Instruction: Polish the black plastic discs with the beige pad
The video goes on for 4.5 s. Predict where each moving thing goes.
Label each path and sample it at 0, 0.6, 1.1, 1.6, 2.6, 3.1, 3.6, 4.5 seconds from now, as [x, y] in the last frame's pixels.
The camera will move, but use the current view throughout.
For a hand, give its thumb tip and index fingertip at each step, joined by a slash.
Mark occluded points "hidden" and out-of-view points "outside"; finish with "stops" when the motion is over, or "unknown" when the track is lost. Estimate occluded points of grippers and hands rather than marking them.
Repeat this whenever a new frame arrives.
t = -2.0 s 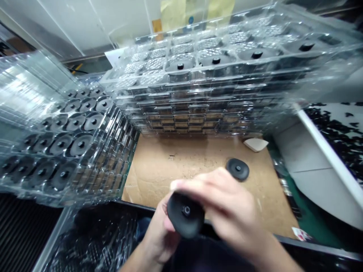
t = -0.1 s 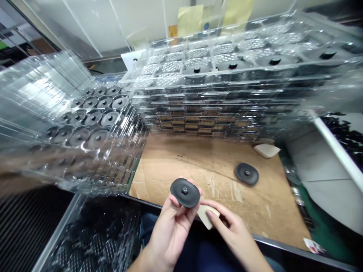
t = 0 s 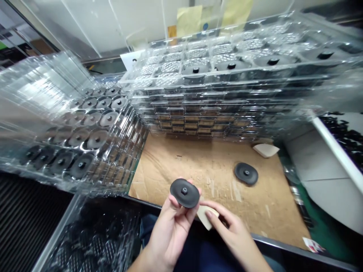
black oval plastic disc: [185, 193] [193, 201] [200, 217] [200, 225] [189, 213] [184, 208] [198, 225] [191, 200]
beige wedge polishing pad: [206, 215] [215, 202] [211, 236] [204, 186] [213, 195] [217, 199] [190, 194] [217, 208]
left hand: [176, 192]/[180, 180] [187, 202]/[192, 189] [203, 228]/[199, 193] [205, 229]/[208, 208] unknown
right hand: [206, 210]/[199, 205] [219, 207]/[207, 193] [222, 233]/[204, 227] [221, 200]/[202, 198] [215, 225]/[196, 222] [218, 198]/[209, 191] [221, 208]/[199, 195] [219, 203]/[210, 197]

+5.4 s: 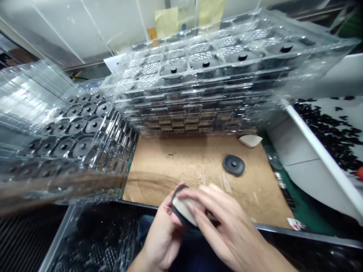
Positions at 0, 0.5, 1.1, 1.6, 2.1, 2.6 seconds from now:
black oval plastic disc: [183, 207] [199, 221] [189, 222] [186, 211] [194, 223] [197, 241]
beige wedge polishing pad: [186, 209] [198, 197] [204, 176] [195, 188] stops
left hand: [185, 213]/[183, 191] [198, 226]/[195, 193] [178, 228]/[191, 192] [171, 218]/[178, 181] [205, 249]/[175, 179] outside/[184, 184]
right hand: [189, 209]/[174, 202] [217, 219]/[196, 198] [205, 173]/[196, 170] [204, 199]/[195, 198] [205, 230]/[204, 231] [205, 255]/[211, 255]

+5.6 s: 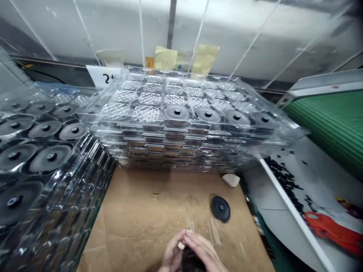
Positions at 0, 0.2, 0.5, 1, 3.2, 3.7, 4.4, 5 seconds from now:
black oval plastic disc: hidden [165, 255] [141, 240] [145, 247] outside outside outside outside
beige wedge polishing pad: [181, 245] [181, 245] [182, 241] [182, 224] [202, 255] [191, 260] outside outside

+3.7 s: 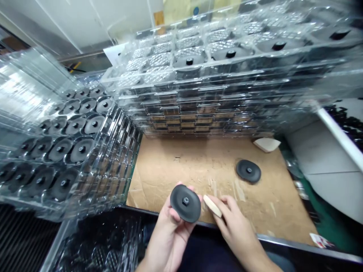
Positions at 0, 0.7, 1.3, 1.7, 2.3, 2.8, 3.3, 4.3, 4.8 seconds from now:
black oval plastic disc: [185, 203] [192, 213] [193, 220] [183, 207] [191, 213] [198, 227] [201, 233] [207, 246] [210, 246]
beige wedge polishing pad: [212, 206] [181, 226] [209, 226] [205, 212] [183, 224] [245, 230] [185, 231] [250, 216] [201, 214]
left hand: [176, 208]/[180, 185] [194, 224]/[192, 200] [192, 225]/[184, 192] [177, 218]/[166, 181] [186, 228]/[185, 195] [200, 247]/[190, 195] unknown
right hand: [215, 207]/[208, 197] [207, 236]/[187, 231] [221, 239]/[203, 230] [211, 208]/[205, 205] [208, 241]/[188, 232] [241, 228]/[227, 214] [213, 245]/[189, 229] [249, 215]/[236, 200] [237, 258]/[206, 229]

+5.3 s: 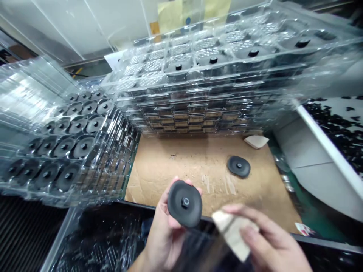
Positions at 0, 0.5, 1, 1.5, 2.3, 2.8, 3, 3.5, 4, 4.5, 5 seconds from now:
black oval plastic disc: [184, 203] [182, 209] [186, 226] [190, 228] hidden hidden hidden [183, 214] [185, 198] [184, 198] [187, 217]
beige wedge polishing pad: [234, 232] [190, 230] [186, 208] [195, 187] [185, 237] [194, 226] [196, 220] [206, 200] [209, 215] [211, 208] [179, 196]
left hand: [185, 222]/[176, 183] [190, 219]/[184, 192] [185, 225]/[187, 196] [184, 233]/[195, 203] unknown
right hand: [234, 221]/[220, 210] [191, 221]/[174, 212] [209, 229]/[186, 214] [205, 196]/[189, 188] [194, 268]/[176, 254] [201, 255]/[188, 244] [202, 236]/[187, 232] [210, 197]/[201, 191] [208, 209]/[200, 203] [213, 201]/[203, 197] [195, 209]/[179, 198]

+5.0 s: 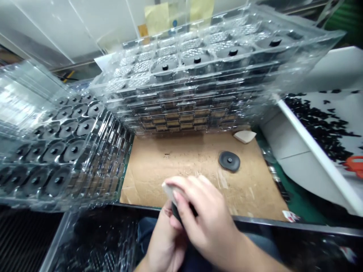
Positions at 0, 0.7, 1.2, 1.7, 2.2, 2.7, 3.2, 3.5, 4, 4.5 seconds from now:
black oval plastic disc: [178, 212] [181, 219] [187, 219] [181, 202] [174, 189] [169, 184] [175, 193] [174, 196] [166, 184] [171, 204]
beige wedge polishing pad: [170, 192] [212, 201] [181, 199] [205, 224] [210, 206] [206, 208] [210, 195] [204, 192] [204, 193] [197, 203]
left hand: [180, 206]/[182, 199] [172, 230]/[182, 189] [176, 226]/[184, 193] [177, 217]/[173, 180] [163, 195]/[165, 174] [156, 185]/[165, 174] [159, 195]/[170, 176] [159, 198]/[167, 178] [154, 186]/[162, 174] [164, 209]/[165, 183]
right hand: [185, 203]/[169, 194] [212, 194]/[205, 191] [208, 215]/[186, 206] [214, 205]/[206, 196] [211, 198]/[204, 195] [205, 199]/[200, 196] [210, 186]/[207, 185] [206, 182]/[199, 182] [205, 198]/[204, 187] [202, 206]/[186, 197]

